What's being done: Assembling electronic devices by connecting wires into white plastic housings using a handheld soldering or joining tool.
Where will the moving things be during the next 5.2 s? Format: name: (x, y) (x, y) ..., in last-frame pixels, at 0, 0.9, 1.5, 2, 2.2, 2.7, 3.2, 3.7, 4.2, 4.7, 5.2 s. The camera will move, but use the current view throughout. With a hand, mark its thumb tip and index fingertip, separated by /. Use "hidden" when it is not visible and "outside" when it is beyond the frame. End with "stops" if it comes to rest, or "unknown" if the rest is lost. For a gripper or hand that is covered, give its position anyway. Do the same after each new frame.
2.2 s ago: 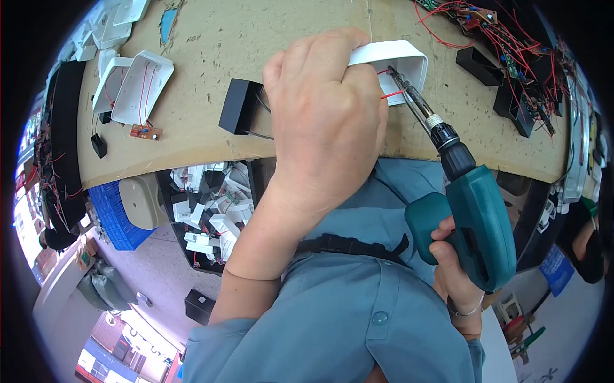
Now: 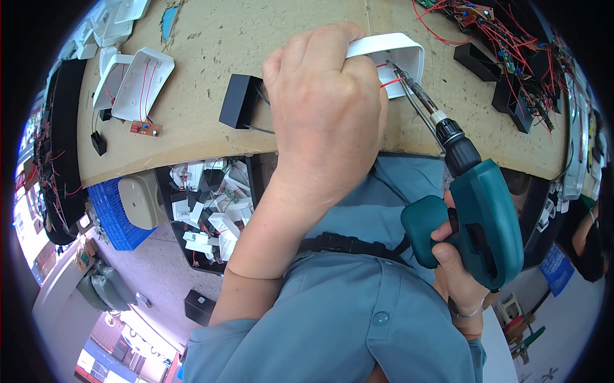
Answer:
teal soldering gun: (483, 213) (513, 248) (503, 245) (484, 224) (483, 219) (485, 208) (481, 200) (480, 200) (483, 201) stops
white plastic housing: (382, 62) (361, 65) (361, 65) (379, 60) (380, 59) (380, 52) stops
left hand: (356, 82)/(353, 73) (368, 114)/(383, 92) (368, 96)/(382, 80) (369, 69)/(371, 67) (373, 68)/(372, 63) (376, 68)/(372, 70) (375, 68)/(371, 72) (372, 66)/(368, 71) (373, 72)/(365, 70) (370, 71)/(361, 70) unknown
right hand: (425, 253)/(461, 198) (462, 277)/(483, 216) (450, 272)/(479, 216) (429, 251)/(457, 203) (430, 244)/(454, 199) (429, 233)/(451, 192) (432, 224)/(448, 196) (429, 225)/(448, 199) (431, 227)/(447, 204) stops

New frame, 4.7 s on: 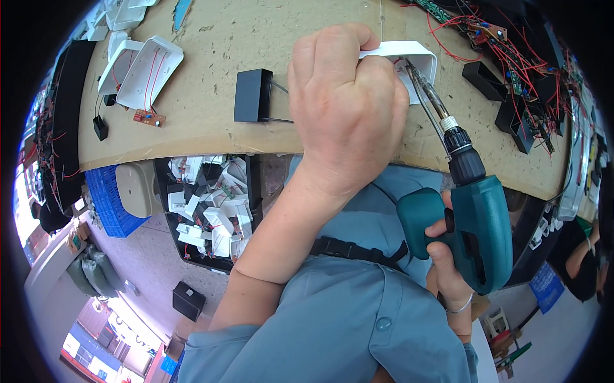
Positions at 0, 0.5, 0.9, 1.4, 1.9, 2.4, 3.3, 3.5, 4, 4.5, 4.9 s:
teal soldering gun: (480, 222) (479, 221) (494, 256) (507, 252) (503, 246) (515, 234) (513, 244) (517, 244) (520, 258) (523, 259) (528, 213)
white plastic housing: (391, 62) (392, 64) (392, 66) (370, 67) (142, 66) (137, 73) stops
black box with wired circuit board: (252, 96) (253, 96) (253, 97) (239, 95) (180, 98) (145, 103) stops
white plastic housing: hidden hidden hidden hidden hidden hidden outside (391, 25) (401, 71) stops
black box with wired circuit board: hidden hidden hidden hidden hidden hidden hidden hidden outside outside (225, 54)
right hand: (424, 246)/(447, 217) (427, 242)/(446, 220) (431, 275)/(463, 223) (458, 267)/(480, 216) (458, 263)/(488, 213) (471, 251)/(499, 206) (473, 256)/(500, 216) (478, 253)/(504, 218) (480, 266)/(506, 228) (485, 265)/(512, 228) (499, 248)/(504, 177)

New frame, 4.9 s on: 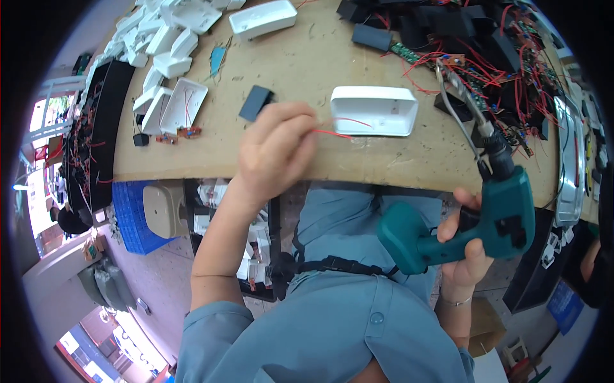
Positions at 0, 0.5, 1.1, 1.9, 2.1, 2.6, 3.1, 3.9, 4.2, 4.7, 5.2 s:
teal soldering gun: (503, 211) (470, 138) (482, 157) (470, 164) (505, 182) (496, 244) (474, 241) (473, 229) (472, 222) (475, 216) (477, 211)
white plastic housing: (374, 111) (374, 111) (374, 111) (374, 111) (374, 111) (382, 103) (387, 102) (390, 99) stops
black box with wired circuit board: (256, 103) (279, 130) (284, 134) (291, 136) (290, 137) (285, 136) (289, 137) (295, 136) (297, 137) stops
left hand: (309, 127)/(312, 116) (358, 157)/(365, 145) (369, 155)/(378, 152) (391, 180)/(396, 171) (383, 158)/(380, 152) (373, 110)/(368, 109) (379, 109)/(372, 111) (400, 94)/(393, 94) (402, 95)/(394, 97) (401, 99)/(394, 100) (404, 104)/(394, 106)
right hand: (476, 244)/(480, 185) (469, 162)/(442, 113) (479, 197)/(448, 139) (463, 199)/(438, 148) (488, 219)/(470, 160) (456, 273)/(473, 225) (429, 267)/(457, 222) (431, 251)/(455, 224) (434, 244)/(453, 219) (433, 241)/(454, 208) (434, 242)/(455, 213)

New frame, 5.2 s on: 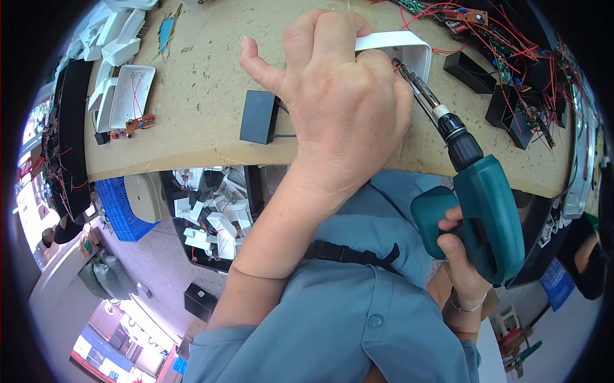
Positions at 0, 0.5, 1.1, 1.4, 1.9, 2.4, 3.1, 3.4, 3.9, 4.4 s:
teal soldering gun: (488, 208) (488, 209) (488, 211) (489, 208) (489, 209) (494, 228) (513, 255) stops
white plastic housing: (390, 54) (391, 54) (391, 54) (391, 53) (389, 53) (389, 55) (390, 59) (384, 59) (369, 62) (369, 62)
left hand: (404, 65)/(390, 66) (403, 70)/(388, 74) (398, 76)/(383, 80) stops
right hand: (435, 240)/(461, 205) (435, 239)/(465, 198) (433, 240)/(453, 216) (434, 239)/(464, 197) (435, 240)/(456, 214) (435, 261)/(470, 205) (462, 275)/(490, 219) stops

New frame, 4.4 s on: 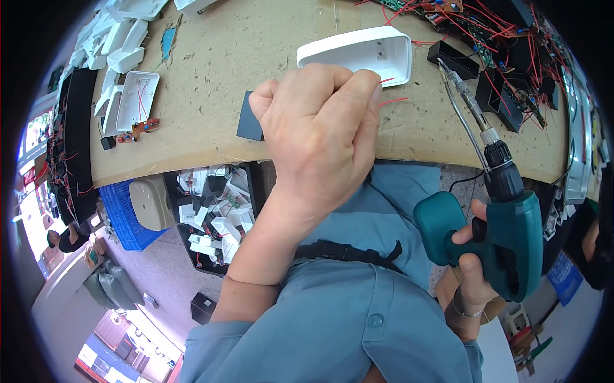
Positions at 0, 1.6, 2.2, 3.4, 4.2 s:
teal soldering gun: (511, 235) (513, 231) (521, 230) (486, 198) (482, 188)
white plastic housing: (354, 55) (354, 55) (354, 55) (372, 47) hidden
left hand: (372, 97)/(371, 87) (379, 137)/(393, 118) (378, 99)/(391, 87) (365, 60)/(363, 57) unknown
right hand: (465, 256)/(490, 203) (469, 252)/(494, 202) (478, 250)/(502, 199) (436, 227)/(459, 180) (434, 215)/(456, 182)

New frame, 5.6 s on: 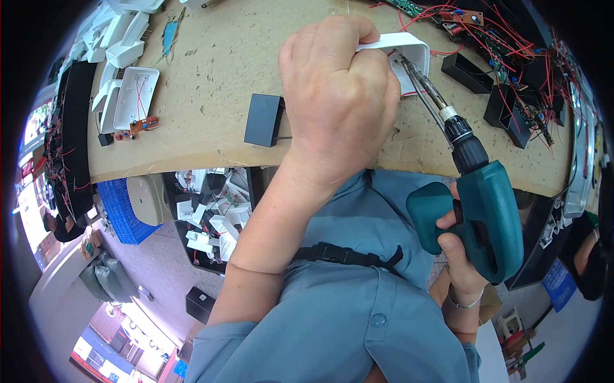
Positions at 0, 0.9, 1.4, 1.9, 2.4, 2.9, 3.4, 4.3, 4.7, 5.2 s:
teal soldering gun: (488, 211) (507, 240) (511, 243) (517, 246) (511, 250) (504, 255) (491, 231) (490, 206) (491, 207) (496, 210)
white plastic housing: (390, 55) (389, 55) (389, 58) (375, 59) (375, 59) (385, 60) (389, 60) (390, 60) (390, 60) hidden
left hand: (378, 69)/(374, 66) (378, 69)/(373, 68) (386, 85)/(386, 71) (409, 114)/(412, 110) (402, 112)/(413, 106) (385, 84)/(386, 74) (373, 75)/(368, 80) (369, 76)/(362, 76) (372, 79)/(366, 74) unknown
right hand: (438, 237)/(466, 192) (454, 258)/(485, 207) (461, 258)/(491, 208) (470, 257)/(497, 208) unknown

